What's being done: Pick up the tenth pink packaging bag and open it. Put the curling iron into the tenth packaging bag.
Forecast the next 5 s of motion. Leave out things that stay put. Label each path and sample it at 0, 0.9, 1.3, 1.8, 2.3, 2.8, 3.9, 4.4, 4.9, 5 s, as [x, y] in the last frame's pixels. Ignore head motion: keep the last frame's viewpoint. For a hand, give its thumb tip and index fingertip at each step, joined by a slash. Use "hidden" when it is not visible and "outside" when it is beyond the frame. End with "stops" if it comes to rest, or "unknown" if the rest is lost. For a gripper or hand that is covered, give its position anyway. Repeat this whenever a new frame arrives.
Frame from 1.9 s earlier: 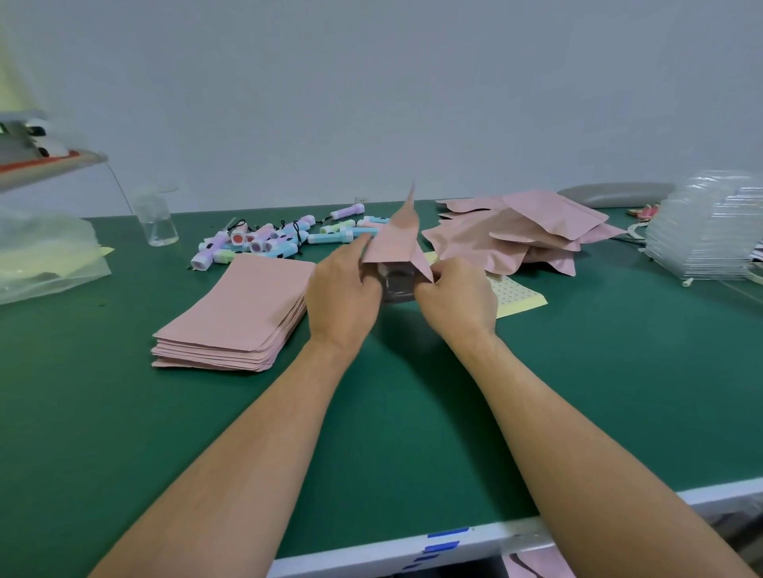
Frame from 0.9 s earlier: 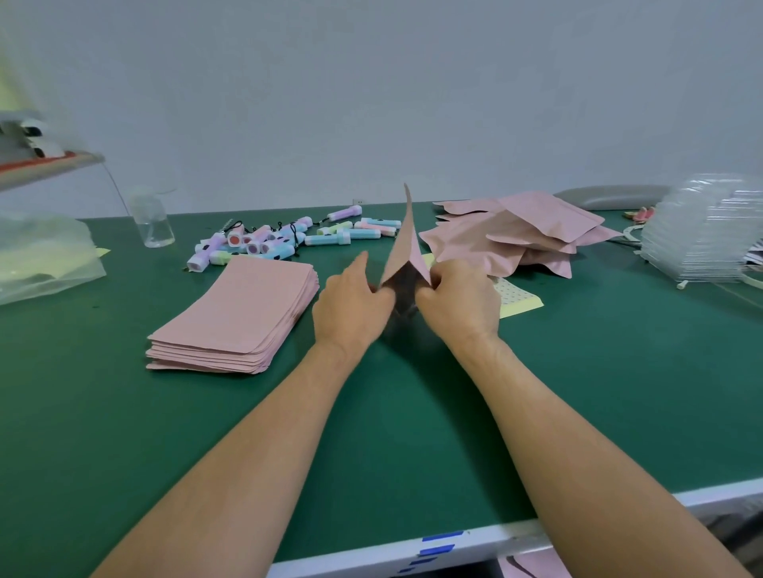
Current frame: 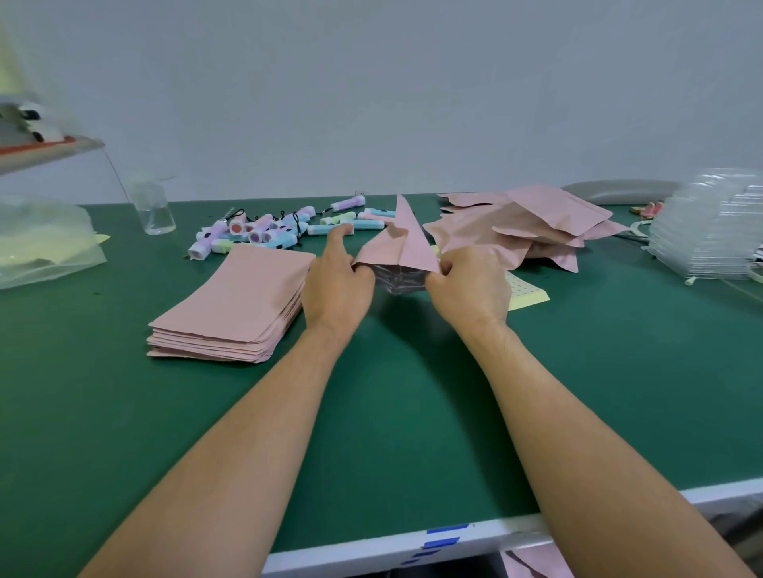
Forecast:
pink packaging bag: [399, 248] [403, 252] [398, 261] [397, 258] [403, 257] [417, 260] [407, 265] [397, 263] stops
light blue mini curling iron: hidden hidden hidden [281, 238] [336, 169] [438, 238] [422, 238] [419, 231] [419, 230] [411, 238]
left hand: [352, 268]/[347, 225] [399, 254]/[373, 222] [304, 246]/[300, 236] [286, 260]/[270, 258] [336, 187]/[331, 180] [438, 263]/[428, 242] [410, 256]/[403, 237] [408, 254]/[399, 236] [424, 271]/[398, 227] [419, 277]/[397, 225]
right hand: [443, 280]/[451, 294] [415, 251]/[447, 293] [418, 256]/[432, 284] [420, 249]/[438, 285] [431, 247]/[444, 286] [447, 250]/[457, 288] [436, 252]/[434, 293] [421, 230]/[428, 221] [421, 240]/[427, 224] [416, 250]/[418, 232]

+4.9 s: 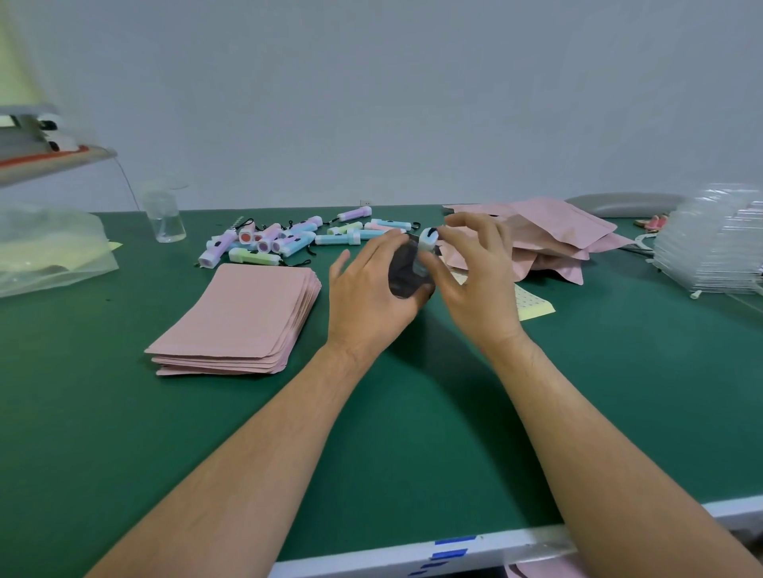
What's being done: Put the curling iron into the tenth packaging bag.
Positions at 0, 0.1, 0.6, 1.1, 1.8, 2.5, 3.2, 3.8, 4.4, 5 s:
pink packaging bag: [405, 272] [405, 272] [415, 267] [423, 259] [422, 267] [423, 273] [413, 281] [412, 255] [417, 251] [395, 274]
light blue mini curling iron: [427, 242] [419, 249] [411, 268] hidden hidden hidden [401, 290] hidden hidden hidden
left hand: [431, 282]/[406, 238] [426, 288]/[405, 237] [414, 286]/[417, 236] [410, 290]/[423, 232] [397, 297]/[419, 235] [398, 299]/[421, 243] [414, 298]/[423, 252] [401, 269]/[381, 224] [368, 224]/[381, 235] [357, 244]/[365, 251]
right hand: [428, 252]/[434, 236] [423, 261]/[426, 243] [423, 279]/[420, 263] [426, 278]/[424, 282] [420, 306]/[408, 315] [412, 303]/[407, 317] [462, 281]/[436, 256] [465, 229]/[470, 227] [487, 211]/[481, 206] [470, 230]/[450, 251]

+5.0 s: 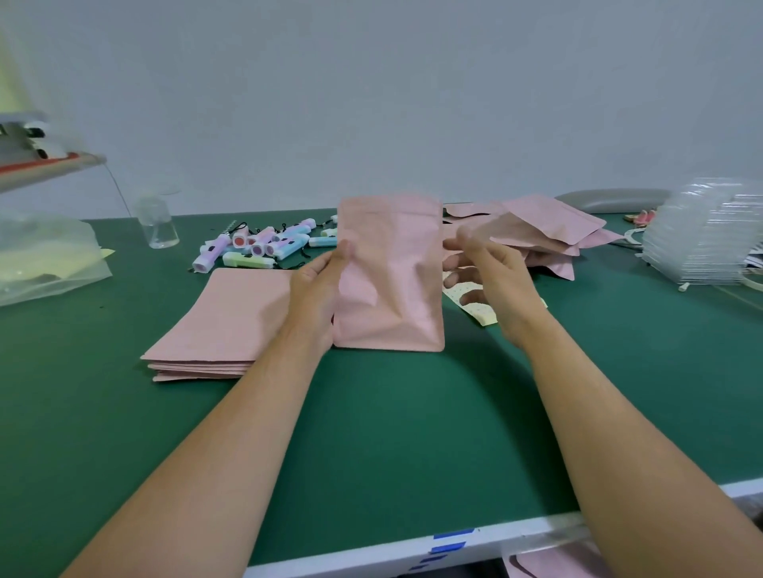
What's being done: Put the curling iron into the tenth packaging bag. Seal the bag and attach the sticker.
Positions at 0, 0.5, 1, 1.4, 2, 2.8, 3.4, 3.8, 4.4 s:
pink packaging bag: [389, 274] [404, 306] [400, 331] [399, 337] [399, 347] [415, 352] [406, 344] [410, 336] [414, 337]
yellow sticker sheet: [473, 300] [473, 300] [473, 300] [473, 300] [473, 300] [473, 300] [473, 300] [473, 300] [446, 288]
left hand: [350, 245]/[359, 252] [371, 268]/[379, 283] [386, 270]/[386, 281] [393, 277]/[387, 276] [396, 285]/[390, 274] [400, 272]/[382, 313] [378, 294]/[340, 265] [375, 290]/[334, 268] [374, 293]/[337, 272]
right hand: [462, 229]/[443, 250] [458, 246]/[453, 272] [439, 261]/[446, 285] [437, 269]/[445, 287] [420, 277]/[447, 299] [413, 286]/[441, 256] [535, 274]/[508, 269] [492, 318]/[513, 287] [466, 320]/[462, 305]

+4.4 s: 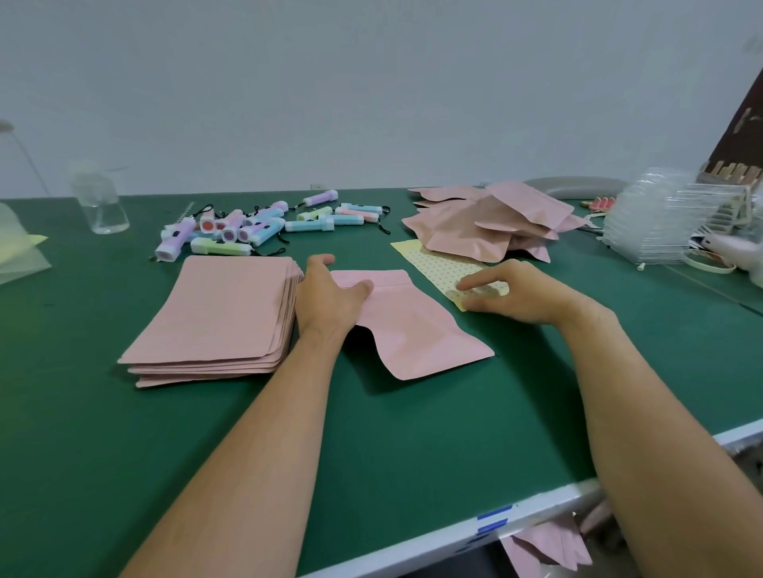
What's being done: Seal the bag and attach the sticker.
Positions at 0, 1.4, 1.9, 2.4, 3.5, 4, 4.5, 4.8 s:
pink packaging bag: [410, 323] [412, 325] [408, 322] [418, 321] [405, 275] [403, 274] [404, 264] [386, 246]
yellow sticker sheet: [451, 273] [443, 265] [532, 278] stops
small round sticker: hidden hidden hidden hidden hidden [411, 269] [409, 253] [381, 228]
left hand: [368, 280]/[326, 258] [369, 279]/[328, 257] [371, 262]/[331, 251] [360, 239]/[362, 266] [411, 278]/[397, 263] [418, 277]/[392, 260] [409, 269]/[388, 252] [383, 239]/[371, 233]
right hand: [462, 304]/[456, 289] [462, 282]/[467, 277] [444, 261]/[446, 267] [396, 282]/[394, 286] [425, 247]/[418, 260] [416, 262]/[416, 265] [430, 249]/[430, 247] [428, 267]/[414, 274]

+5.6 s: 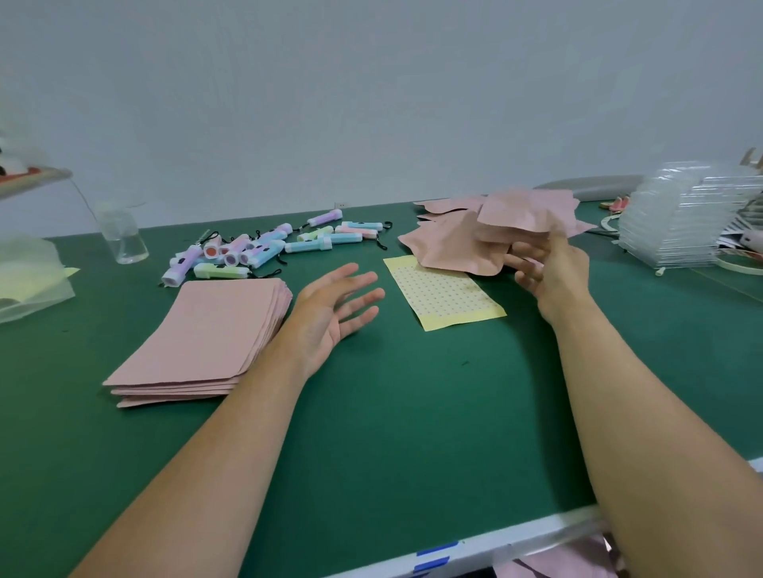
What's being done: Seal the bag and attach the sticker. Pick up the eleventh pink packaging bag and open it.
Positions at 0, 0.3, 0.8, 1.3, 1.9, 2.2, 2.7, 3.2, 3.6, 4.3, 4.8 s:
pink packaging bag: [525, 214] [520, 220] [526, 212] [638, 298] stops
pink packaging bag: [200, 331] [200, 331] [200, 331] [200, 331] [200, 331] [200, 331] [200, 331] [200, 331] [205, 327] [388, 269] [387, 261]
filled pink packaging bag: [454, 243] [454, 243] [454, 243] [454, 243] [454, 243] [480, 237] [473, 245] [486, 238] [486, 245] stops
filled pink packaging bag: hidden hidden hidden [537, 197] [561, 226] [584, 229] [541, 224] stops
filled pink packaging bag: hidden hidden hidden [505, 226] [507, 229] [547, 221] [590, 252] stops
left hand: [369, 277]/[358, 266] [369, 281]/[361, 270] [367, 286]/[364, 273] [368, 288]/[365, 275] [366, 290]/[365, 276] [367, 289]/[365, 276] [328, 280]/[340, 262] [294, 317]/[256, 273] [274, 321]/[280, 292] [380, 280]/[390, 266] [384, 282]/[369, 243]
right hand: [553, 219]/[528, 239] [505, 230]/[492, 249] [543, 218]/[536, 232] [476, 252]/[490, 271] [497, 249]/[493, 247] [543, 236]/[544, 236] [485, 256]/[516, 258] [448, 272]/[461, 270] [409, 279]/[413, 266] [425, 237]/[397, 271] [432, 269]/[420, 271]

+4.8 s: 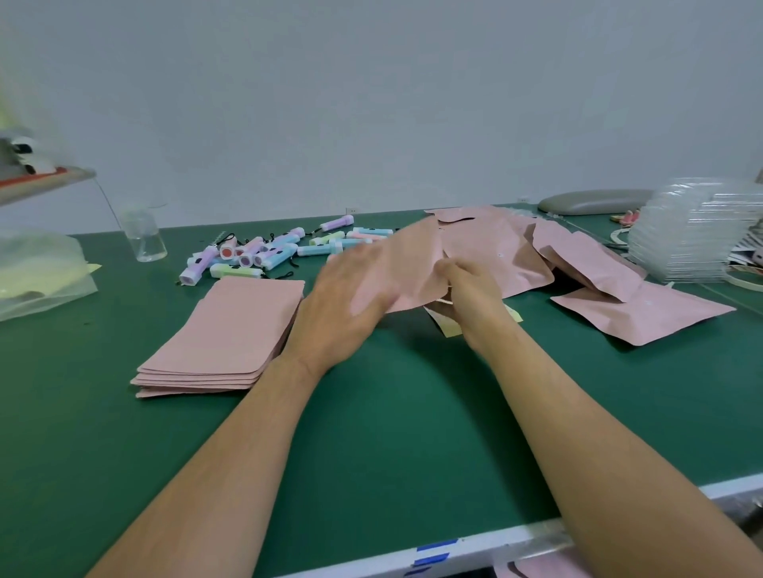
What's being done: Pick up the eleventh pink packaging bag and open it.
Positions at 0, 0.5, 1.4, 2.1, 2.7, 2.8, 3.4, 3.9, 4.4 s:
pink packaging bag: [397, 267] [391, 234] [371, 253] [347, 259] [344, 259] [342, 262] [374, 267] [362, 270] [373, 262]
left hand: [393, 287]/[380, 249] [340, 263]/[348, 261] [405, 284]/[401, 279] [391, 289]/[396, 295] [389, 290]/[398, 292] [388, 290]/[395, 298] [398, 295]/[397, 291] [340, 278]/[351, 297] [384, 297]/[385, 266]
right hand: [441, 276]/[429, 278] [469, 255]/[479, 239] [408, 263]/[398, 292] [402, 279]/[403, 309] [394, 268]/[390, 295] [393, 271]/[394, 301] [400, 287]/[416, 316] [405, 309]/[428, 327] [397, 282]/[414, 309]

